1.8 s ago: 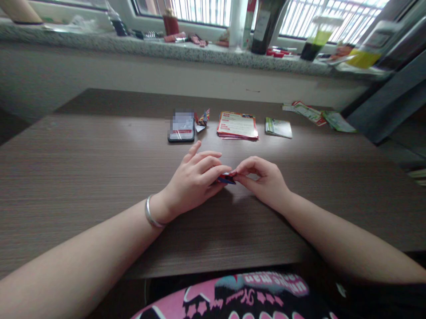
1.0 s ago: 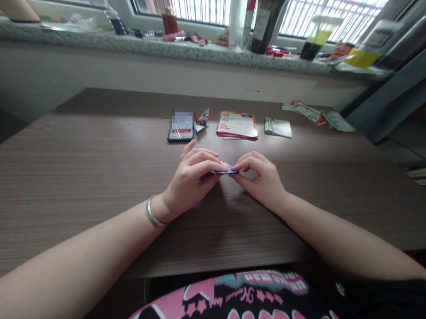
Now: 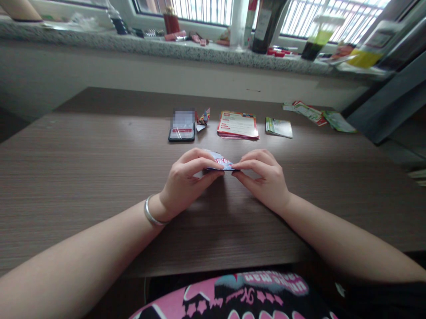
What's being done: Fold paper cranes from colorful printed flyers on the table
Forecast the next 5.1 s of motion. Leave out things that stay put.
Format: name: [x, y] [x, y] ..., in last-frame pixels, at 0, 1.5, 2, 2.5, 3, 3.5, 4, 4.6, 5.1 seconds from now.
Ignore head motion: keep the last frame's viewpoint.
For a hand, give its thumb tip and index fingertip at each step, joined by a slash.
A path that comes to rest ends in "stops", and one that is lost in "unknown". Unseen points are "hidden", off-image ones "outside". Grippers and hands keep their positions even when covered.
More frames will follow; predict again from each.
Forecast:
left hand: [223, 172]/[222, 170] [222, 171]/[222, 173] [223, 174]/[227, 174] [224, 176]/[222, 179] [225, 178]/[220, 183] stops
right hand: [234, 173]/[232, 169] [236, 175]/[235, 176] [235, 176]/[234, 179] [234, 176]/[232, 178] [233, 178]/[231, 180] [233, 176]/[232, 178] [236, 172]/[233, 175] stops

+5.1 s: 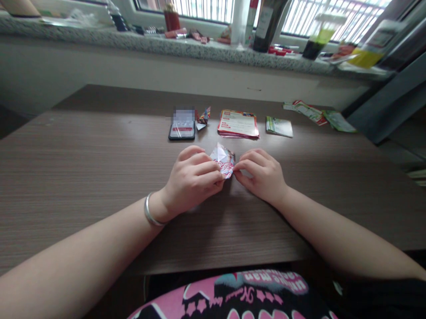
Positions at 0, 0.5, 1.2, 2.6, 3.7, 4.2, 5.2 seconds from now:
left hand: [224, 176]/[221, 181] [223, 177]/[218, 173] [207, 167]/[216, 170] [213, 175]/[216, 166] [220, 191]/[228, 179] [221, 190]/[229, 181] [223, 190]/[227, 183]
right hand: [235, 171]/[235, 172] [237, 170]/[238, 173] [240, 167]/[239, 149] [237, 178]/[234, 180] [240, 177]/[233, 178] [241, 174]/[235, 177] [235, 164]/[234, 164]

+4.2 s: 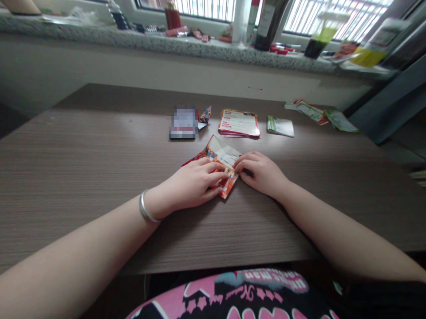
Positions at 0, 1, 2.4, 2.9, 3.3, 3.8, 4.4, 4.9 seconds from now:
left hand: [222, 188]/[230, 179] [224, 188]/[228, 182] [225, 191]/[236, 178] [223, 181]/[220, 158] [218, 177]/[212, 171] [219, 177]/[217, 155] [224, 182]/[227, 143] [226, 182]/[230, 142]
right hand: [242, 172]/[236, 175] [236, 162]/[235, 162] [243, 154]/[244, 145] [242, 156]/[242, 155] [242, 163]/[241, 161] [244, 160]/[246, 157] [239, 163]/[239, 162] [240, 164]/[238, 165]

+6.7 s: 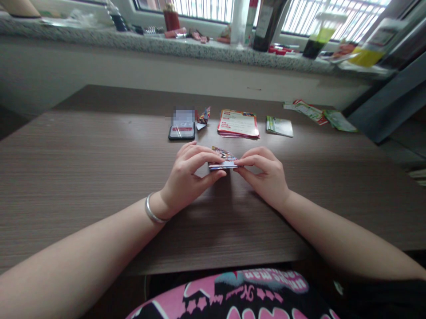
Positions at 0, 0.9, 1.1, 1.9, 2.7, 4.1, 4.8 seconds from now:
left hand: [227, 172]/[223, 164] [223, 170]/[222, 169] [223, 170]/[221, 170] [223, 170]/[221, 170] [221, 169]/[219, 169] [226, 172]/[220, 179] [227, 176]/[220, 183]

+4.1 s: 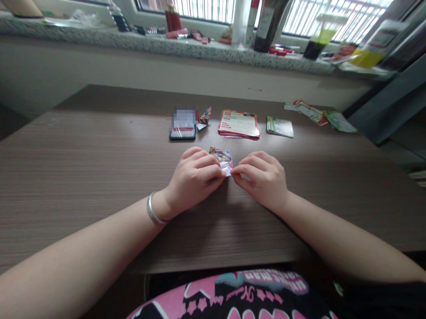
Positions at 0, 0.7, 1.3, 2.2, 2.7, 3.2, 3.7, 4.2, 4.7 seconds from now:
colorful folded flyer sheet: [223, 162] [223, 163] [223, 162] [225, 157] [227, 161] [230, 166] stops
left hand: [227, 173]/[221, 179] [228, 177]/[220, 184] [227, 175]/[222, 180] [218, 168]/[217, 148] [216, 168]/[219, 155] [221, 174]/[226, 166] [223, 175]/[225, 169] [220, 173]/[222, 170] [217, 188]/[222, 169]
right hand: [233, 174]/[233, 174] [232, 171]/[234, 173] [232, 173]/[232, 174] [241, 166]/[241, 166] [239, 167]/[238, 161] [240, 161]/[241, 149] [235, 167]/[239, 153] [237, 168]/[244, 149] [245, 167]/[246, 155]

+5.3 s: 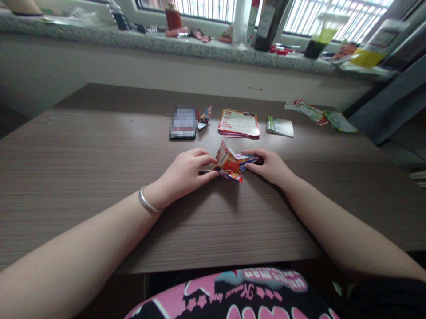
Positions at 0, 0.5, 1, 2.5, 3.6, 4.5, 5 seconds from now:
colorful folded flyer sheet: [230, 163] [228, 162] [229, 162] [230, 157] [231, 149] [227, 148] [227, 149]
left hand: [219, 173]/[219, 164] [217, 173]/[214, 163] [216, 172]/[210, 159] [215, 159]/[209, 140] [219, 155]/[204, 144] [221, 155]/[218, 153] [220, 158]/[219, 157]
right hand: [245, 166]/[240, 155] [242, 166]/[236, 158] [242, 174]/[237, 159] [241, 164]/[240, 163] [236, 161]/[237, 160] [241, 157]/[248, 153] [240, 155]/[243, 160]

